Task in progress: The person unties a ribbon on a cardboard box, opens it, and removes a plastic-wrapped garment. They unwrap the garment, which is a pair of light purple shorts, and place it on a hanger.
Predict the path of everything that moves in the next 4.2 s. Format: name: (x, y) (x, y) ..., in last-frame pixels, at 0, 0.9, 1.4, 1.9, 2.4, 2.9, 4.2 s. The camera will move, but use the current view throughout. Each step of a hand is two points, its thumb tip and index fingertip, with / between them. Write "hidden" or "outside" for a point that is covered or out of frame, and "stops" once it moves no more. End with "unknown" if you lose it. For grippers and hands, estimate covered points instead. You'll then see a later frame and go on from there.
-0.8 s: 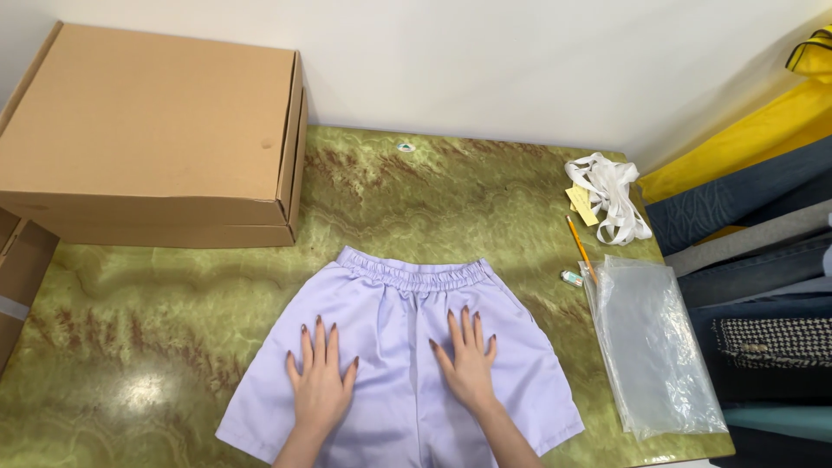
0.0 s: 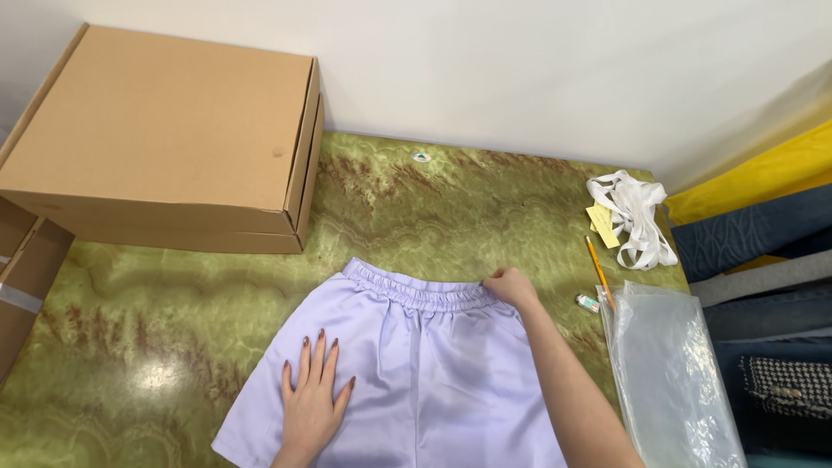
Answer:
light purple shorts: (413, 377) (414, 428) outside outside outside outside outside
left hand: (351, 382)/(336, 344) (420, 330)/(429, 311) (416, 377)/(410, 367) outside/(379, 458) outside outside outside
right hand: (486, 283)/(491, 287) (505, 371)/(504, 371) (536, 466)/outside outside outside outside outside

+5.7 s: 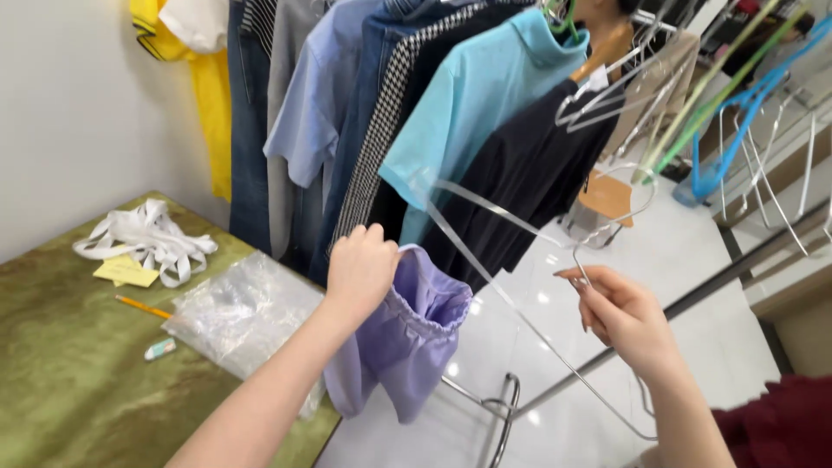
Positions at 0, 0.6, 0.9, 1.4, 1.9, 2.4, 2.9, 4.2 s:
light purple shorts: (406, 331) (402, 381) (409, 389) (407, 371) (418, 376) (424, 377) (401, 360) (441, 397)
silver wire hanger: (559, 279) (561, 361) (510, 354) (474, 350) (480, 333) (475, 323) (438, 319) (454, 345)
left hand: (400, 255)/(386, 256) (410, 278)/(385, 284) (435, 296)/(420, 294) (484, 324)/(466, 330) (484, 325)/(478, 325) (470, 304)/(462, 311) (431, 305)/(425, 309) (459, 336)/(432, 342)
right hand: (582, 285)/(564, 276) (614, 375)/(585, 361) (557, 364)/(539, 349) (496, 356)/(489, 343) (534, 343)/(518, 332) (507, 364)/(507, 352) (517, 351)/(513, 364) (527, 376)/(515, 358)

